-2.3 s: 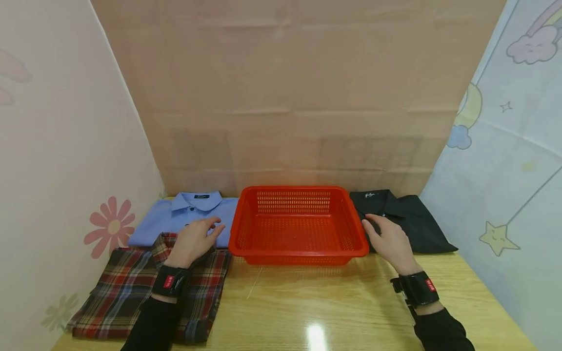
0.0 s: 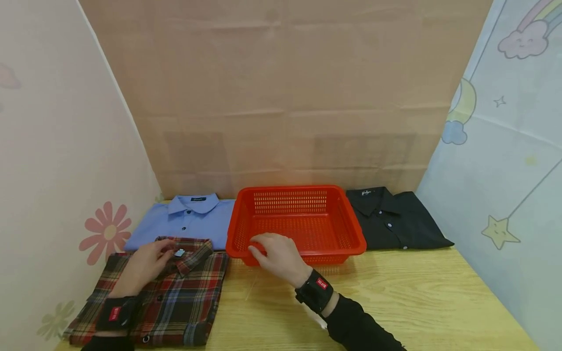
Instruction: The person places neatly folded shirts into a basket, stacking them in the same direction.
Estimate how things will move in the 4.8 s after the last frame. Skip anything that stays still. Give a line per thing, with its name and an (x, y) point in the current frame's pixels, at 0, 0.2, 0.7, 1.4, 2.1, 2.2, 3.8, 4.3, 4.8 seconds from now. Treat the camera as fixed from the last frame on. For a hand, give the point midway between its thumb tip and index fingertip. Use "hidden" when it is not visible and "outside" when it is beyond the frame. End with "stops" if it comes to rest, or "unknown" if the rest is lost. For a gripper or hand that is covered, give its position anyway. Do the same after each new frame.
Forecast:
left hand: (174, 251) (167, 256) (159, 261) (145, 265) (135, 271) (133, 272) unknown
right hand: (251, 248) (243, 253) (227, 267) (217, 288) (220, 295) (222, 295) (206, 288) (198, 294) (196, 284)

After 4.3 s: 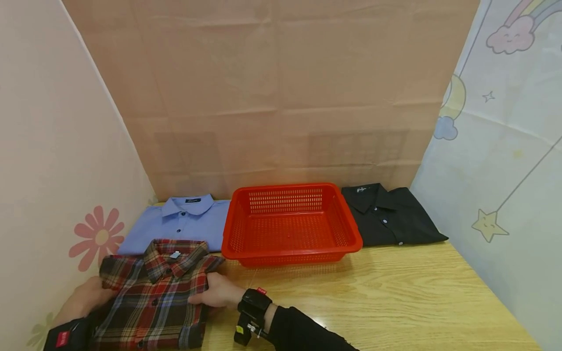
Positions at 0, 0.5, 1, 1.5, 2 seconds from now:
red and brown plaid shirt: (155, 295) (154, 294) (154, 283) (160, 262) hidden
right hand: (194, 297) (192, 286) (191, 276) (197, 253) unknown

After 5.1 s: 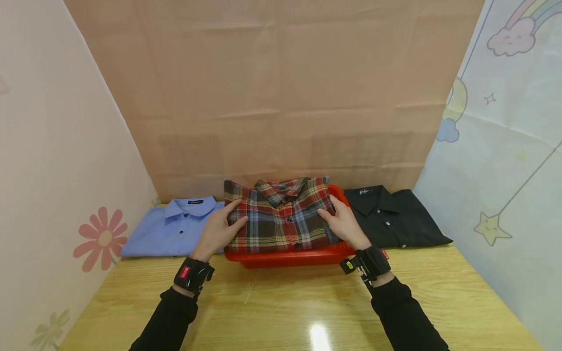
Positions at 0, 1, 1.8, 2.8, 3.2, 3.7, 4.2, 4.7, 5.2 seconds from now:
red and brown plaid shirt: (281, 218) (292, 222) stops
left hand: (247, 210) (262, 222) (263, 230) (260, 235) (258, 243) (261, 235) (261, 222) (244, 221) (229, 222)
right hand: (330, 203) (334, 215) (332, 216) (326, 231) (327, 240) (322, 234) (308, 222) (287, 230) (263, 233)

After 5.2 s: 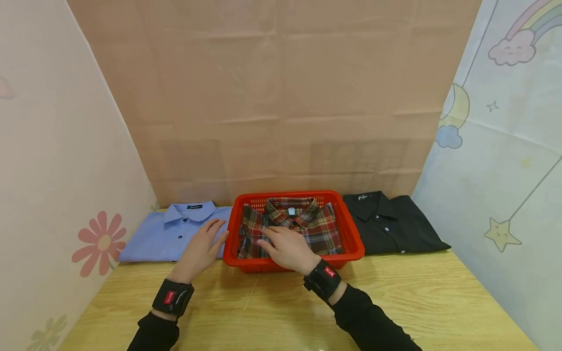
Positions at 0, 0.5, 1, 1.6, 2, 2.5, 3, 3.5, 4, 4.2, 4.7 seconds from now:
left hand: (229, 228) (213, 228) (203, 237) (185, 257) (182, 256) (179, 258) (177, 261) (174, 266) (153, 255) (142, 256) unknown
right hand: (263, 239) (242, 240) (228, 242) (204, 267) (197, 278) (195, 291) (205, 295) (206, 284) (207, 274) (208, 270) (211, 267)

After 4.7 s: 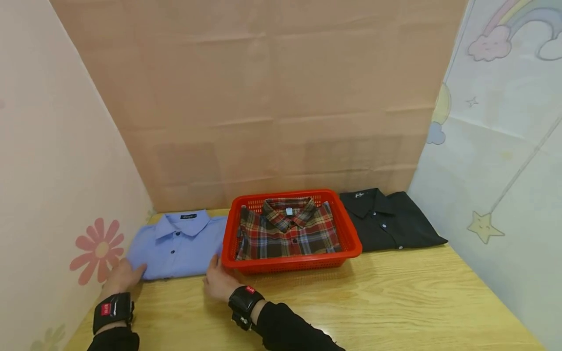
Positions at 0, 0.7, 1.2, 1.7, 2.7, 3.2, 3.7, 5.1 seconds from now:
light blue collared shirt: (174, 248) (173, 255) (174, 260) (174, 262) (169, 243) (167, 235) (168, 226) (215, 215)
right hand: (210, 270) (212, 268) (214, 261) (208, 266) (193, 249) (192, 242) (195, 230) (250, 214)

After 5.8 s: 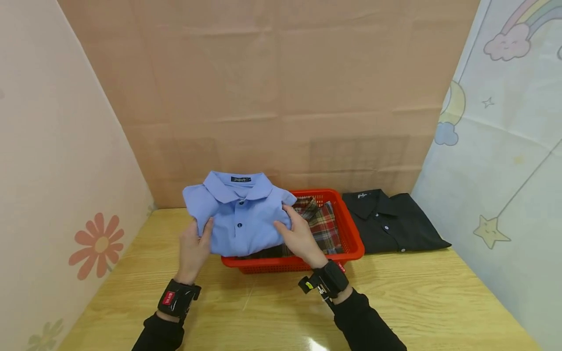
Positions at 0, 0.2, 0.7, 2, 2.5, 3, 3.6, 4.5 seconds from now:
light blue collared shirt: (240, 215) (247, 217) (266, 217) (287, 219) (289, 221) (289, 225) stops
left hand: (212, 225) (220, 224) (241, 221) (261, 222) (259, 229) (259, 229) (254, 230) (251, 239)
right hand: (280, 214) (289, 213) (310, 212) (330, 210) (331, 215) (335, 221) (334, 226) (339, 239)

